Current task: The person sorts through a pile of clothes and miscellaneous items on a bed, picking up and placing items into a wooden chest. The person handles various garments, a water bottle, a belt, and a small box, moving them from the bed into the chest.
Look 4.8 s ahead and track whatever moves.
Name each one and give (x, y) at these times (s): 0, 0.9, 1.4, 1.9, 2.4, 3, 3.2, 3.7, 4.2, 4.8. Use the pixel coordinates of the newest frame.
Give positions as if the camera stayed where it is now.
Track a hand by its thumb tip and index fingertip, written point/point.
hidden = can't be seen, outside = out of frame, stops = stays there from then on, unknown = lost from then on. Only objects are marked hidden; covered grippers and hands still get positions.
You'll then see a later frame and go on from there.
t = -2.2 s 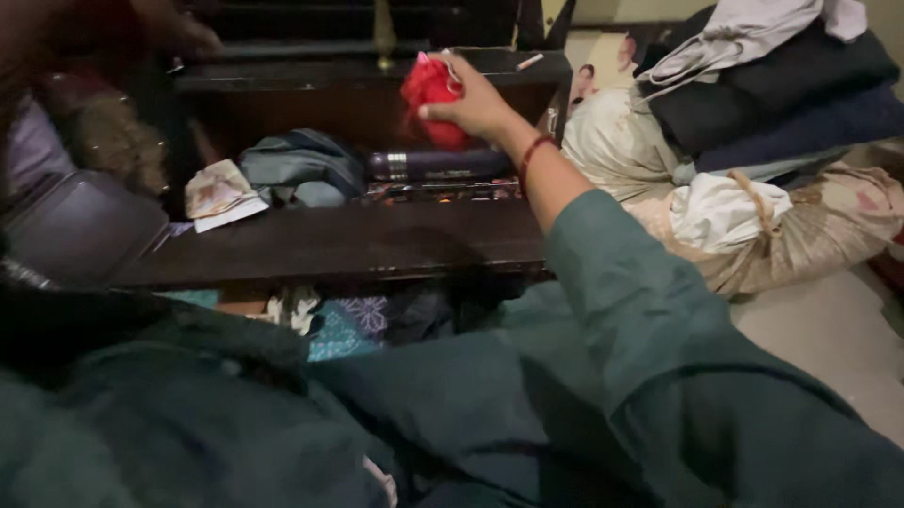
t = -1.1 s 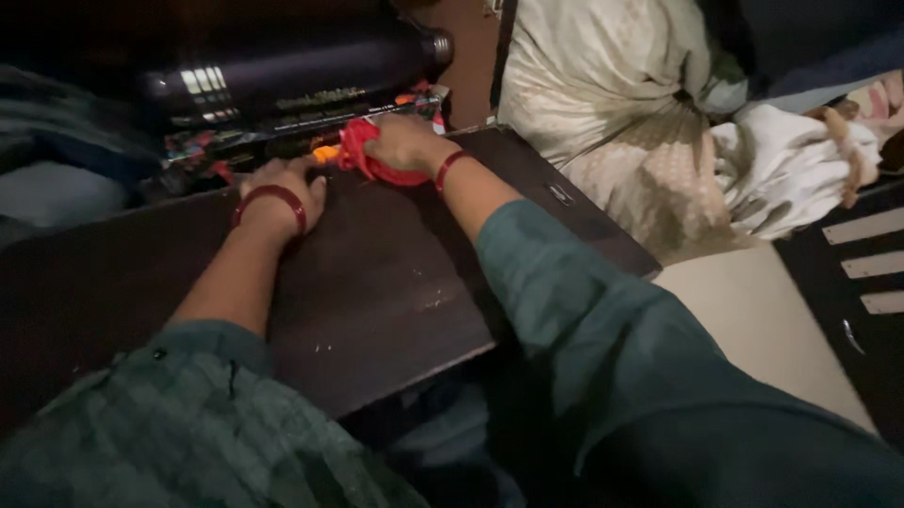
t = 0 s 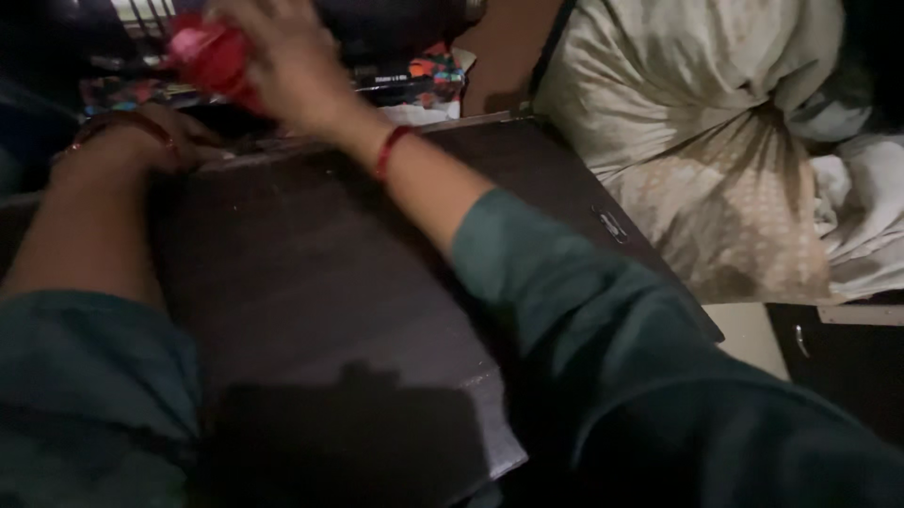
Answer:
red cloth bundle: (216, 59) (282, 137) (252, 136) (216, 135) (173, 134) hidden hidden hidden hidden hidden
left hand: (202, 157)/(200, 127) (211, 130)/(205, 118) (212, 135)/(212, 128) (226, 136)/(225, 131) (121, 163)/(99, 124) unknown
right hand: (263, 61)/(226, 12) (246, 126)/(256, 125) (205, 158)/(250, 133) (261, 160)/(253, 130) (222, 166)/(208, 135) unknown

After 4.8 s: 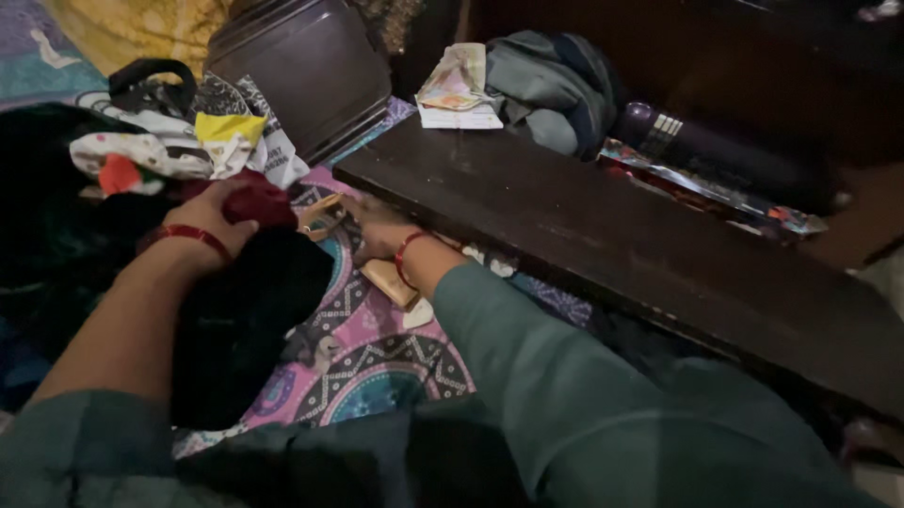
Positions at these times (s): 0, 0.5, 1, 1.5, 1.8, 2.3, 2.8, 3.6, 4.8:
tan leather belt: (322, 216) (349, 237) (284, 266) hidden hidden (257, 429) hidden hidden hidden
left hand: (256, 227)/(241, 184) (255, 169)/(240, 131) (208, 168)/(209, 109) outside outside outside outside unknown
right hand: (363, 260)/(344, 198) (376, 254)/(376, 235) (293, 228)/(304, 215) outside outside unknown

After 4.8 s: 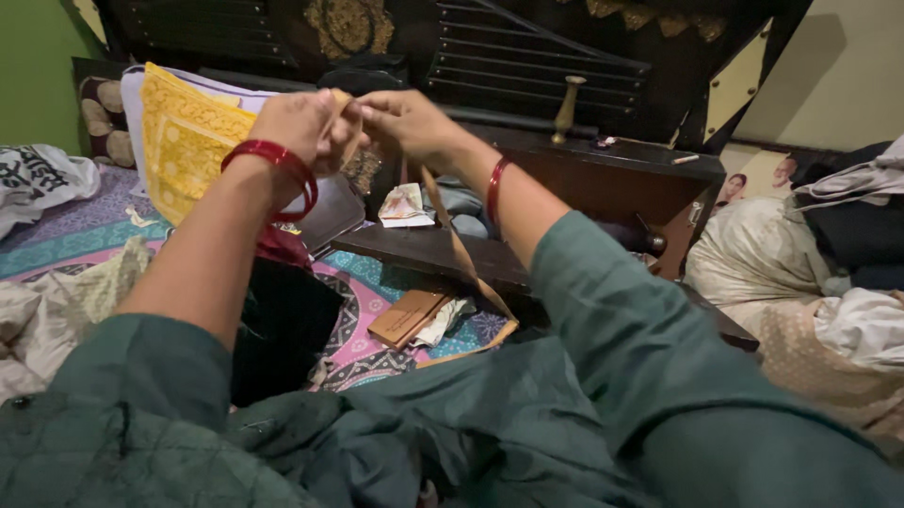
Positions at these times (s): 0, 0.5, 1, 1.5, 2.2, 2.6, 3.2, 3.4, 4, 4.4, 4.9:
tan leather belt: (346, 113) (312, 67) (265, 28) (311, 73) (365, 130) (375, 139) (279, 59) (275, 62) (341, 187) (342, 171) (296, 121)
left hand: (325, 94)/(354, 120) (318, 67)/(319, 36) (292, 70)/(268, 16) (341, 140)/(339, 83) (359, 127)/(369, 149) (353, 91)/(375, 116) (299, 59)/(302, 48) (306, 88)/(298, 79) (354, 201)/(349, 199) (326, 130)/(350, 160) (272, 79)/(293, 83)
right hand: (361, 114)/(346, 119) (344, 123)/(352, 97) (334, 143)/(334, 166) (352, 154)/(338, 147) (380, 110)/(374, 99) (382, 116)/(362, 137) (328, 170)/(326, 174) (333, 172)/(324, 184) (382, 200)/(374, 185) (375, 163)/(362, 182) (333, 193)/(330, 198)

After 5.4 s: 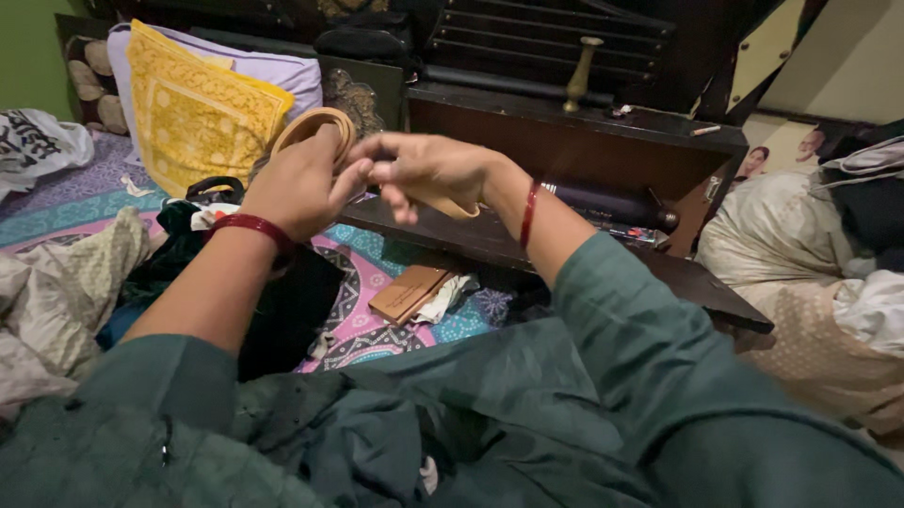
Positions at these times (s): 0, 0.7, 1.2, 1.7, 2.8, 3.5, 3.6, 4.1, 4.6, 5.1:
tan leather belt: (314, 138) (363, 181) (415, 159) (540, 185) (619, 234) (612, 237) (606, 241) (614, 229) stops
left hand: (365, 166)/(338, 155) (366, 147)/(371, 181) (393, 109)/(416, 142) (504, 165)/(495, 181) (513, 218)/(508, 221) (510, 224)/(505, 227) (514, 221)/(508, 224) (489, 194)/(482, 191) (327, 204)/(323, 201) (279, 240)/(276, 232)
right hand: (380, 162)/(356, 154) (360, 145)/(408, 64) (438, 153)/(417, 153) (558, 184)/(549, 188) (630, 239)/(637, 233) (609, 243)/(642, 236) (607, 245)/(638, 238) (595, 239)/(614, 236) (491, 233)/(507, 237) (352, 195)/(361, 187)

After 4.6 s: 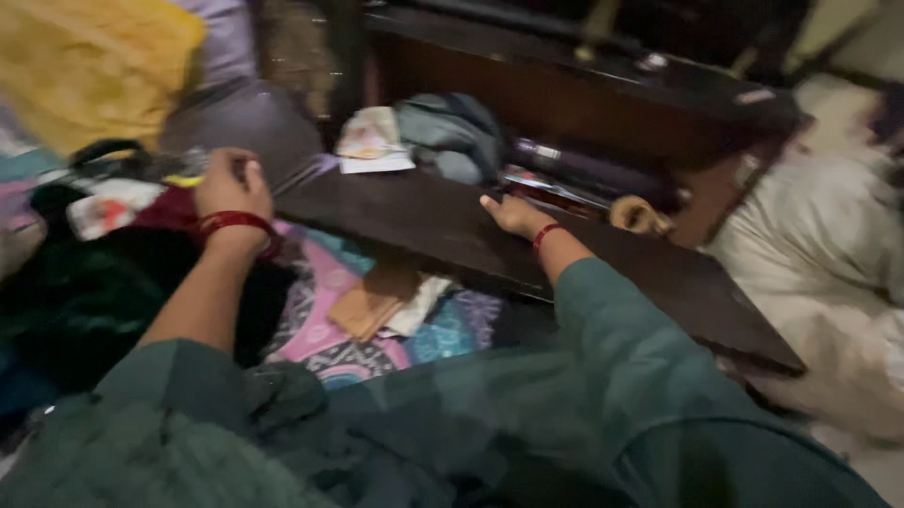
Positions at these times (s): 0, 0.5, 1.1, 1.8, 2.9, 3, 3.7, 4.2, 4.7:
tan wallet: (373, 302) (373, 302) (373, 302) (305, 273) (475, 141) (510, 160) (597, 184) (589, 191) (593, 197)
left hand: (254, 162)/(250, 157) (196, 205)/(193, 193) (228, 236)/(232, 229) (262, 244)/(257, 235) (432, 124)/(417, 94) (469, 141)/(455, 111) (542, 212)/(537, 192) (551, 216)/(546, 202) (552, 214)/(548, 202)
right hand: (482, 197)/(504, 201) (304, 143)/(322, 129) (277, 231)/(279, 226) (328, 300)/(307, 245) (540, 167)/(547, 133) (560, 179)/(568, 155) (624, 194)/(632, 188) (620, 196)/(639, 182) (587, 204)/(593, 183)

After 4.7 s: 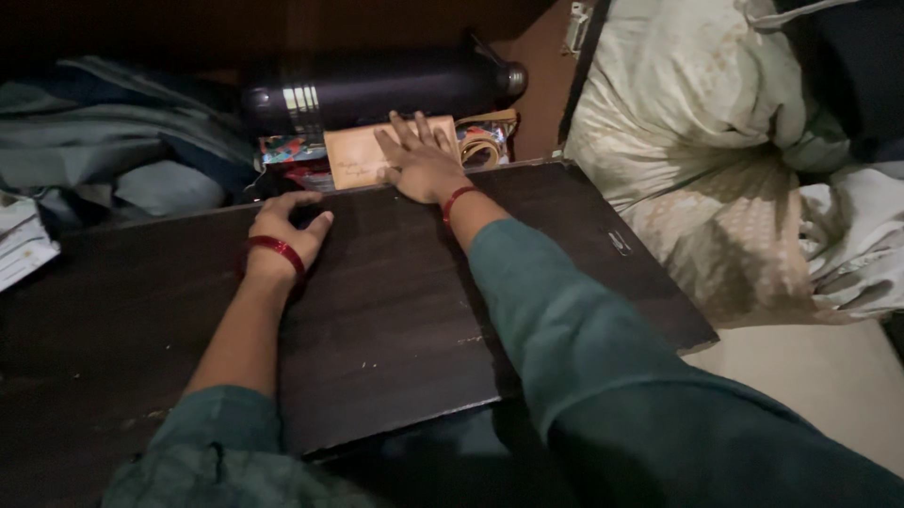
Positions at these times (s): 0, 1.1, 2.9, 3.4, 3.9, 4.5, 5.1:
tan wallet: (387, 152) (395, 170) stops
left hand: (326, 217)/(314, 197) outside outside outside outside outside outside
right hand: (379, 170)/(376, 131) (44, 371)/(103, 288) unknown

